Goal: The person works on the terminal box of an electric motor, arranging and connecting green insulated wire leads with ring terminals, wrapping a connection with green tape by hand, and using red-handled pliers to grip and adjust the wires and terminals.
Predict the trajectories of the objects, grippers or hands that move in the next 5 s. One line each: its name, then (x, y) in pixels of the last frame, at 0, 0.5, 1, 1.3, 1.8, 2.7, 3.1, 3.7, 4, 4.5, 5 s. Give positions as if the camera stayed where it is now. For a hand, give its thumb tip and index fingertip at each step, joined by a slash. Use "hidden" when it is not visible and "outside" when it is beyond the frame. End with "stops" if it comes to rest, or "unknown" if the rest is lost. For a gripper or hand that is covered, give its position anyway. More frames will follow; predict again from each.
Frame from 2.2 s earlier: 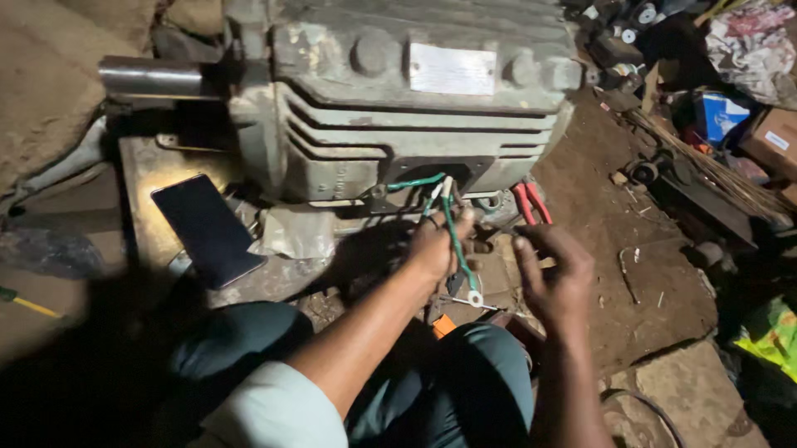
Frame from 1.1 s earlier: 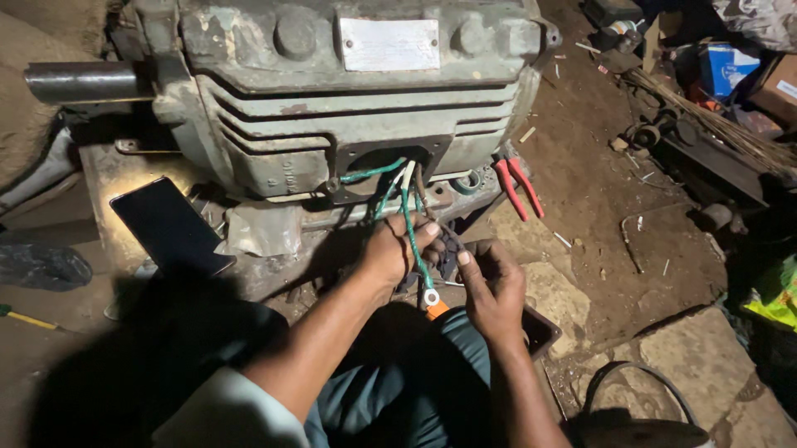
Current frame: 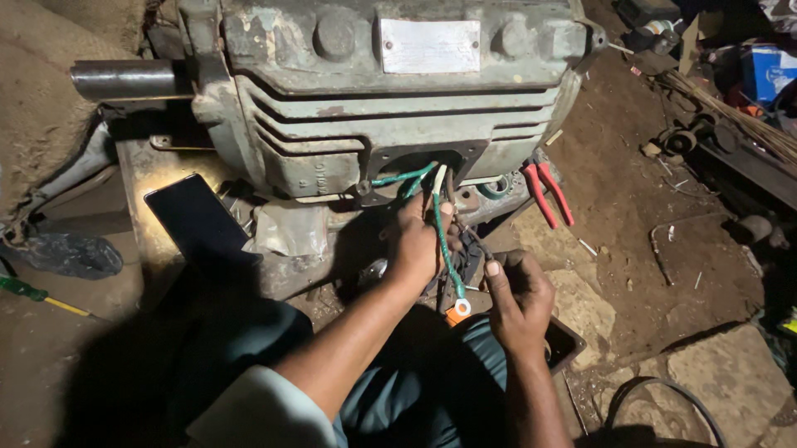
short green wire with ring terminal: (400, 178) (400, 178) (400, 178) (400, 178) (400, 178) (400, 178) (415, 199) (401, 191) (403, 183) stops
thin green wire lead: (413, 189) (414, 201) (413, 219) (413, 219) (413, 219) (413, 219) (413, 219) (413, 219) (417, 200) (412, 206) hidden
left hand: (450, 205)/(453, 206) (443, 213)/(447, 220) (464, 252)/(468, 259) (454, 310)/(445, 291) (426, 315)/(418, 300) (339, 197)/(356, 192) (379, 213)/(385, 228) (346, 192)/(396, 213) (387, 227)/(413, 223) (438, 235)/(441, 232) (470, 181)/(469, 183)
right hand: (491, 264)/(493, 270) (492, 264)/(490, 271) (505, 267)/(494, 264) (465, 274)/(457, 288) (457, 271)/(450, 283) (437, 278)/(437, 281) (434, 280)/(435, 283) (435, 284)/(437, 288) (440, 281)/(440, 283) (440, 281)/(441, 283) (451, 281)/(453, 283)

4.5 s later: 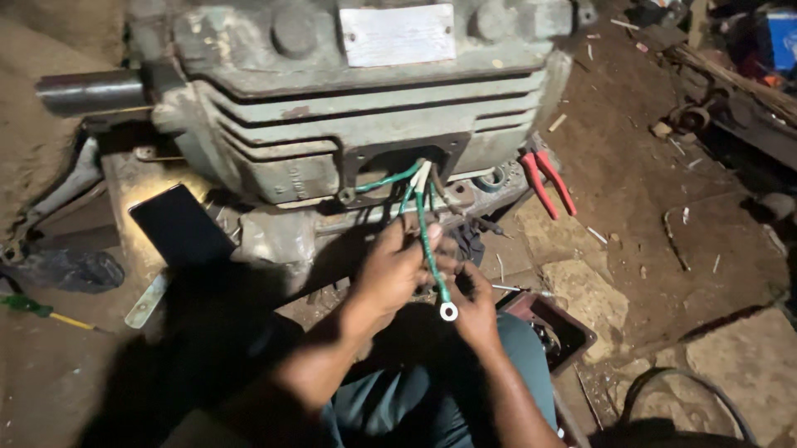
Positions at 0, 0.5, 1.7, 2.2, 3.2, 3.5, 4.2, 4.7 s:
long green wire with ring terminal: (427, 244) (445, 228) (434, 243) stops
left hand: (435, 230)/(439, 227) (467, 173)/(466, 175) (461, 225)/(452, 209) (455, 223)/(454, 216) (441, 225)/(437, 215) (440, 211)/(431, 207) (451, 210)/(440, 210) (425, 214)/(442, 206)
right hand: (443, 276)/(444, 278) (455, 276)/(457, 278) (486, 275)/(500, 260) (476, 250)/(463, 269) (477, 261)/(463, 286) (465, 263)/(465, 288) (459, 263)/(467, 291) (468, 260)/(467, 289)

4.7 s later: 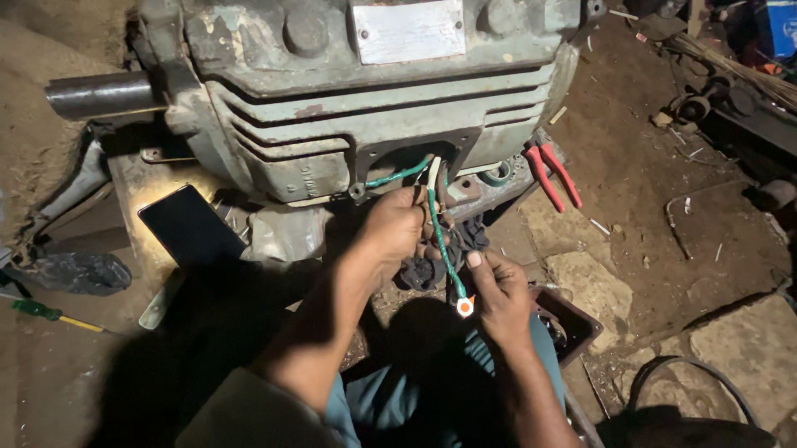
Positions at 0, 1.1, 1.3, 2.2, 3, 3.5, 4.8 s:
brown sleeved wire: (447, 208) (446, 211) (445, 212) (441, 213) (439, 216) (442, 219) (474, 203)
left hand: (428, 210)/(445, 202) (427, 210)/(426, 202) (438, 191)/(429, 198) (424, 202)/(426, 190) (432, 195)/(422, 209) (443, 223)/(448, 231) (454, 210)/(469, 196)
right hand: (472, 255)/(472, 284) (480, 256)/(470, 280) (479, 255)/(467, 277) (473, 255)/(464, 280) (476, 253)/(462, 278) (483, 252)/(467, 277) (539, 198)/(517, 225)

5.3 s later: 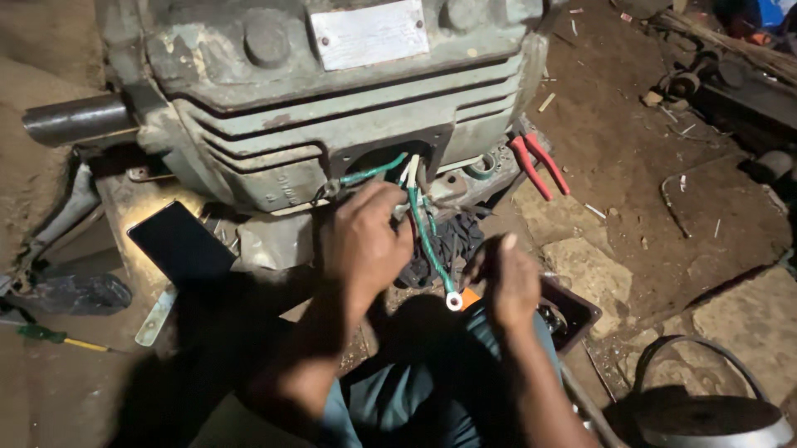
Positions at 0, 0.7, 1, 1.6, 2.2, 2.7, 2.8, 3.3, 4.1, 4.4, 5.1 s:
long green wire with ring terminal: (425, 236) (425, 236) (425, 236) (425, 236) (487, 123) (464, 200) (464, 200) (464, 200) (463, 191) (421, 187) (450, 217)
brown sleeved wire: (439, 193) (413, 187) (413, 187) (441, 178) hidden hidden hidden hidden (461, 199) (466, 215) (442, 186)
thin green wire lead: hidden hidden hidden hidden hidden (413, 221) (409, 220) (409, 190) stops
thin green wire lead: (431, 219) (419, 221) (419, 221) hidden hidden (429, 204) (419, 193) (421, 192) (424, 188) hidden hidden
left hand: (402, 218)/(405, 195) (386, 204)/(391, 207) (398, 209)/(403, 222) (437, 226)/(429, 222) (434, 201)/(426, 201) (410, 192)/(424, 193) (409, 191)/(419, 195) (412, 207)/(404, 193) (457, 223)/(457, 163) (451, 212)/(421, 156) (465, 219)/(471, 209)
right hand: (508, 240)/(479, 265) (430, 268)/(429, 272) (434, 256)/(443, 230) (419, 224)/(469, 162) (462, 132)/(488, 130) (439, 267)/(449, 264) (430, 272)/(439, 272) (450, 253)/(460, 254) (507, 201)/(514, 179) (494, 238)/(497, 232) (493, 229)/(495, 219)

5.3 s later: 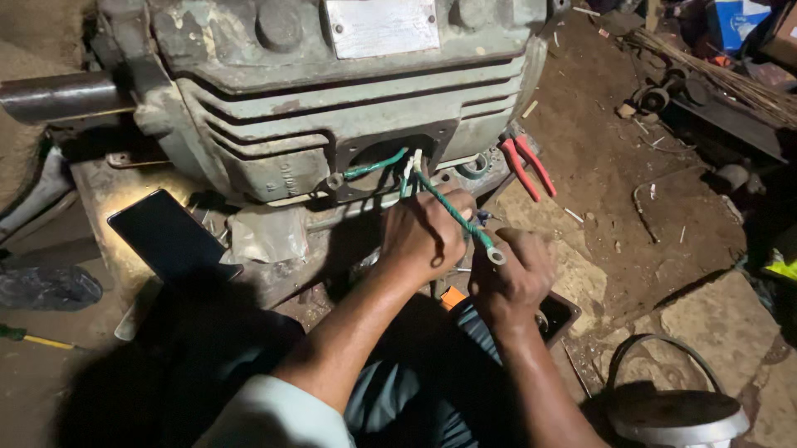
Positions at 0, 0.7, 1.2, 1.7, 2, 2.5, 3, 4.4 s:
brown sleeved wire: (426, 178) hidden hidden hidden (410, 178) (410, 188) (410, 187) (444, 208)
thin green wire lead: (403, 185) (404, 187) (399, 184) (395, 190) (387, 194) (379, 196) (382, 195) (404, 174)
left hand: (461, 216)/(463, 212) (467, 208)/(466, 205) (465, 208)/(462, 206) (450, 218)/(463, 205) (433, 224)/(448, 215) (421, 234)/(440, 225) (432, 234)/(448, 223) (425, 189)/(428, 202)
right hand: (474, 248)/(483, 233) (494, 241)/(496, 235) (480, 255)/(484, 252) (580, 191)/(572, 205) (464, 254)/(459, 248) (460, 253)/(446, 266) (468, 250)/(474, 239) (493, 239)/(484, 251)

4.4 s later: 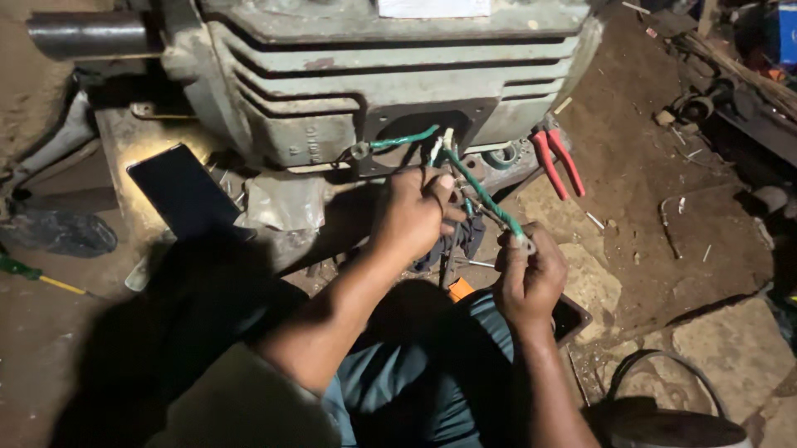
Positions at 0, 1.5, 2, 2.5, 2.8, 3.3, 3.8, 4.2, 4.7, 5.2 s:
brown sleeved wire: (470, 197) (446, 206) (433, 208) (437, 205) (431, 210) (434, 202) (433, 196) (442, 198) (444, 204) (450, 204)
left hand: (453, 175)/(454, 189) (456, 165)/(456, 180) (448, 128)/(442, 129) (444, 156)/(451, 170) (429, 167)/(437, 149) (442, 164)/(447, 176) (424, 173)/(435, 178) (435, 180)/(433, 196) (440, 189)/(439, 203) (446, 165)/(448, 184)
right hand: (517, 234)/(506, 246) (455, 246)/(464, 249) (434, 248)/(440, 252) (447, 258)/(449, 263) (436, 259)/(440, 261) (439, 252)/(444, 257) (447, 246)/(437, 251) (474, 245)/(452, 253) (471, 248)/(457, 248) (476, 246)/(464, 256)

